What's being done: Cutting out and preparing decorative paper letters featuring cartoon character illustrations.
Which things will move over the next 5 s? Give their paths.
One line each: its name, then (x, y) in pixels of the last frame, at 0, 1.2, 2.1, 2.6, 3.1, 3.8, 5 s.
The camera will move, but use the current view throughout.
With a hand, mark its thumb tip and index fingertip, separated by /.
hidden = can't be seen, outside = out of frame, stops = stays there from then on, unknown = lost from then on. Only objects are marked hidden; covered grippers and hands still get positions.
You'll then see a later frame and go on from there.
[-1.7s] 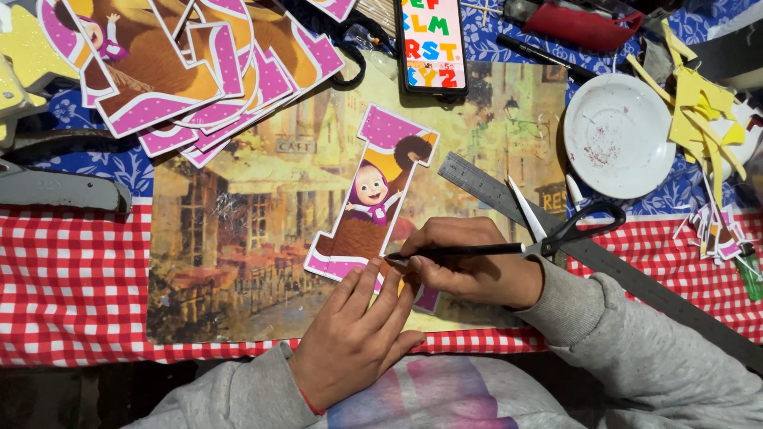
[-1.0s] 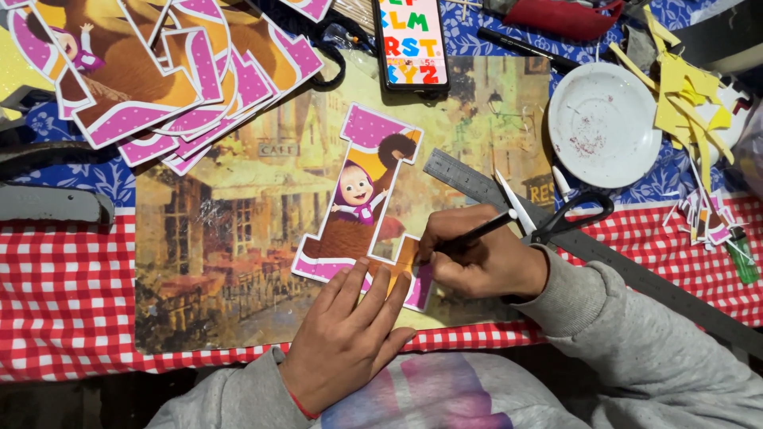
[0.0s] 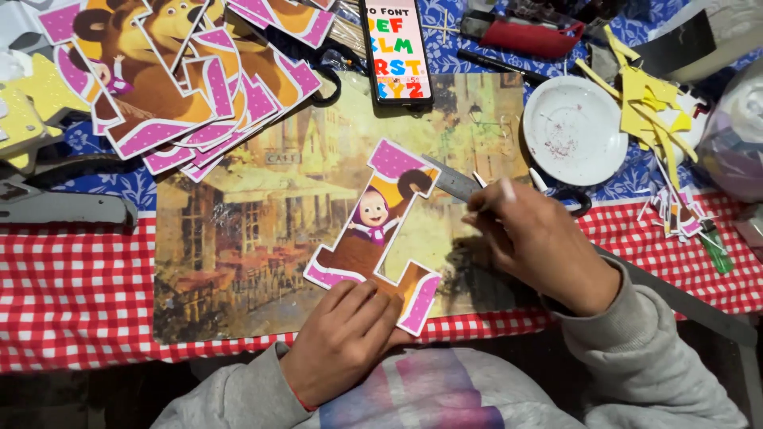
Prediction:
black pen: (489, 204) (475, 130) stops
pink cartoon paper letter L: (364, 244) (332, 239) (274, 223) (291, 215) (279, 212) stops
pink cartoon paper letter L: hidden (375, 233) (373, 210) (416, 168) (360, 153) outside outside
black-handled scissors: (560, 203) (560, 203) (560, 203) (560, 203) (560, 203) (598, 187) (422, 150)
left hand: (407, 343)/(398, 299) (390, 314)/(397, 303) (278, 304)/(285, 287) (382, 311)/(366, 254) (343, 229)/(347, 217) (311, 67)/(312, 39) outside
right hand: (471, 227)/(480, 206) (429, 282)/(421, 239) (455, 249)/(456, 220) (497, 259)/(524, 208) (500, 257)/(518, 211) (555, 189)/(543, 174) (427, 205)/(409, 160)

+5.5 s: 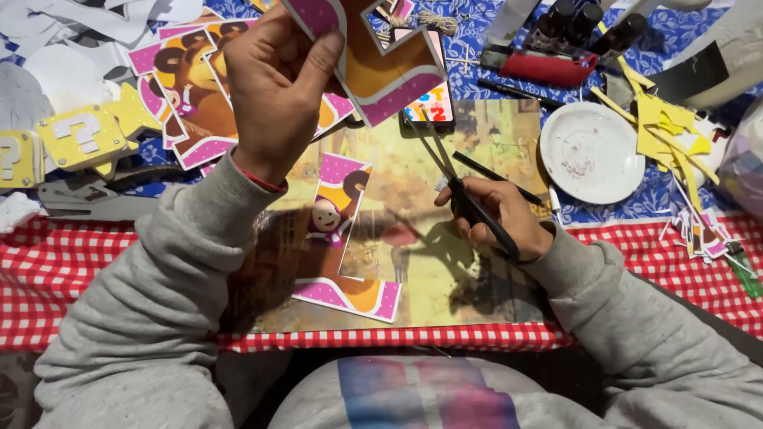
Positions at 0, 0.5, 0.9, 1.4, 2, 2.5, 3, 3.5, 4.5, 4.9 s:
pink cartoon paper letter L: (364, 24) outside (443, 18) (447, 23) (447, 24) (447, 24) (447, 24) (447, 23) (447, 23) (452, 29)
left hand: (336, 33)/(341, 20) (370, 77)/(373, 52) (380, 90)/(386, 74) (382, 94)/(387, 77) (384, 94)/(388, 83) (386, 93)/(390, 82) (386, 93)/(391, 81) (385, 94)/(389, 82) (385, 94)/(390, 90) (390, 100)/(394, 92)
right hand: (480, 238)/(441, 202) (470, 229)/(442, 191) (469, 231)/(442, 194) (466, 233)/(440, 196) (458, 232)/(440, 199) (463, 233)/(440, 199) (454, 231)/(442, 199) (453, 229)/(446, 199) (448, 228)/(447, 205) (446, 229)/(447, 208)

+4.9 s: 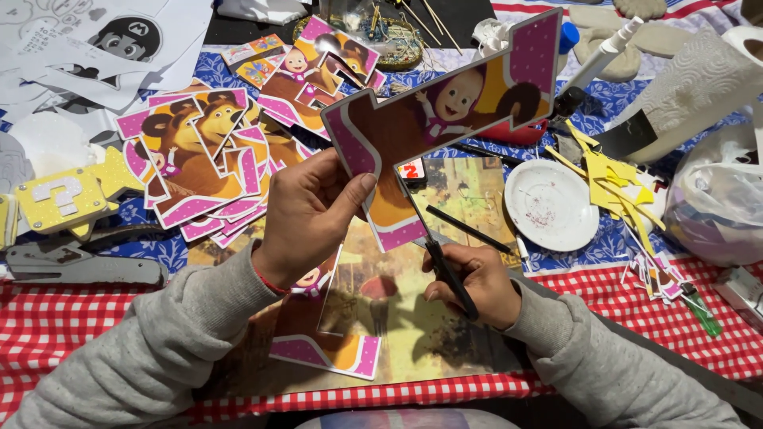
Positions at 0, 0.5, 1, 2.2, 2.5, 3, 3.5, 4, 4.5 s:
pink cartoon paper letter L: (424, 120) (427, 125) (427, 125) (428, 124) (428, 124) (416, 109) (408, 187) (466, 134) (424, 161)
black-handled scissors: (432, 244) (431, 244) (431, 245) (432, 245) (432, 245) (433, 250) (546, 186) (587, 189) (550, 200)
left hand: (370, 180)/(374, 172) (373, 182)/(378, 176) (373, 183)/(377, 178) (374, 183)/(377, 176) (374, 183)/(377, 179) (363, 170)/(368, 164) (340, 172)/(347, 171) (354, 178)/(366, 190) (373, 174)/(373, 158)
right hand: (427, 294)/(427, 271) (427, 292)/(427, 271) (427, 291)/(427, 273) (430, 292)/(425, 272) (427, 292)/(426, 272) (434, 299)/(424, 269) (482, 223)/(501, 196) (515, 208)/(540, 190) (484, 225)/(505, 208)

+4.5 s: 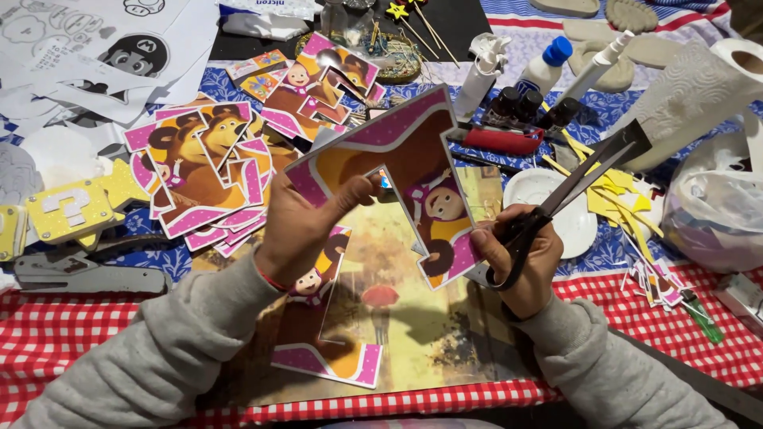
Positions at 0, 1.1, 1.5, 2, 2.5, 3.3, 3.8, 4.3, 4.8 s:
pink cartoon paper letter L: (420, 173) (395, 161) (399, 175) (409, 182) (338, 103) (365, 129) stops
black-handled scissors: (544, 211) (518, 211) (509, 214) (511, 213) (437, 265) (429, 263) stops
left hand: (370, 186)/(371, 170) (335, 152)/(345, 140) (337, 156)/(350, 151) (338, 154)/(349, 143) (246, 92)/(249, 80) (287, 123)/(289, 111) stops
right hand: (480, 235)/(500, 218) (466, 245)/(484, 210) (463, 267)/(473, 231) (463, 255)/(474, 227) (458, 314)/(422, 280) (442, 310)/(419, 284) stops

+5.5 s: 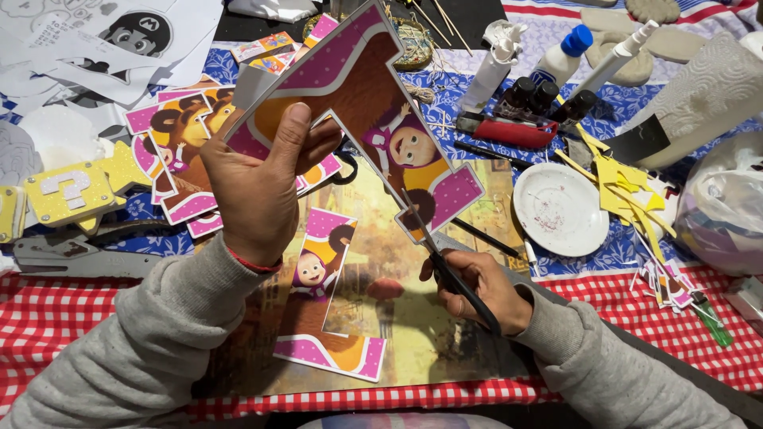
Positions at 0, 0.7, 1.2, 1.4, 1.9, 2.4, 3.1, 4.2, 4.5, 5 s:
pink cartoon paper letter L: (379, 123) (373, 117) (370, 114) (370, 115) (369, 114) (369, 116) (376, 125) (393, 142) (401, 146) (402, 146)
left hand: (299, 111)/(301, 96) (291, 105)/(294, 95) (285, 103)/(288, 93) (284, 102)/(286, 91) (283, 99)/(286, 88) (284, 102)/(285, 91) (297, 111)/(299, 99) (321, 132)/(326, 123) (328, 138)/(335, 134) (326, 136)/(334, 131)

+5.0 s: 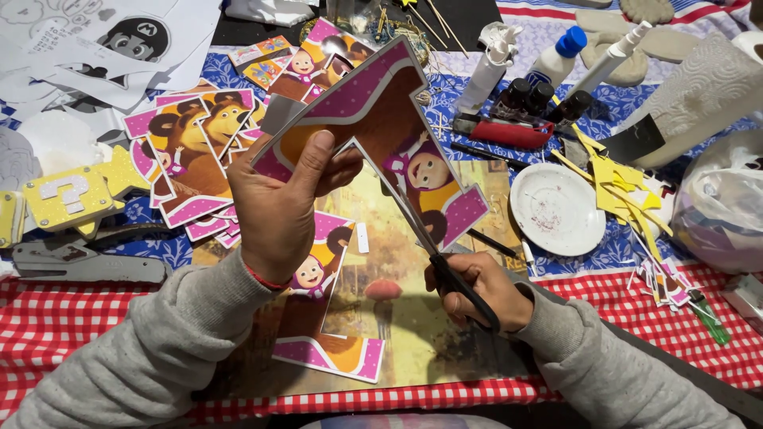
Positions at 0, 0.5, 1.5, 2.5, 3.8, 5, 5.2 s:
pink cartoon paper letter L: (398, 145) (398, 146) (399, 149) (404, 159) (413, 167) (420, 176) (420, 176)
left hand: (323, 136)/(331, 131) (322, 139)/(331, 130) (323, 140)/(331, 133) (334, 149)/(345, 140) (351, 170)/(360, 159) (360, 176)/(369, 166) (360, 179)/(371, 167)
right hand: (449, 302)/(430, 288) (444, 300)/(433, 287) (435, 305)/(435, 292) stops

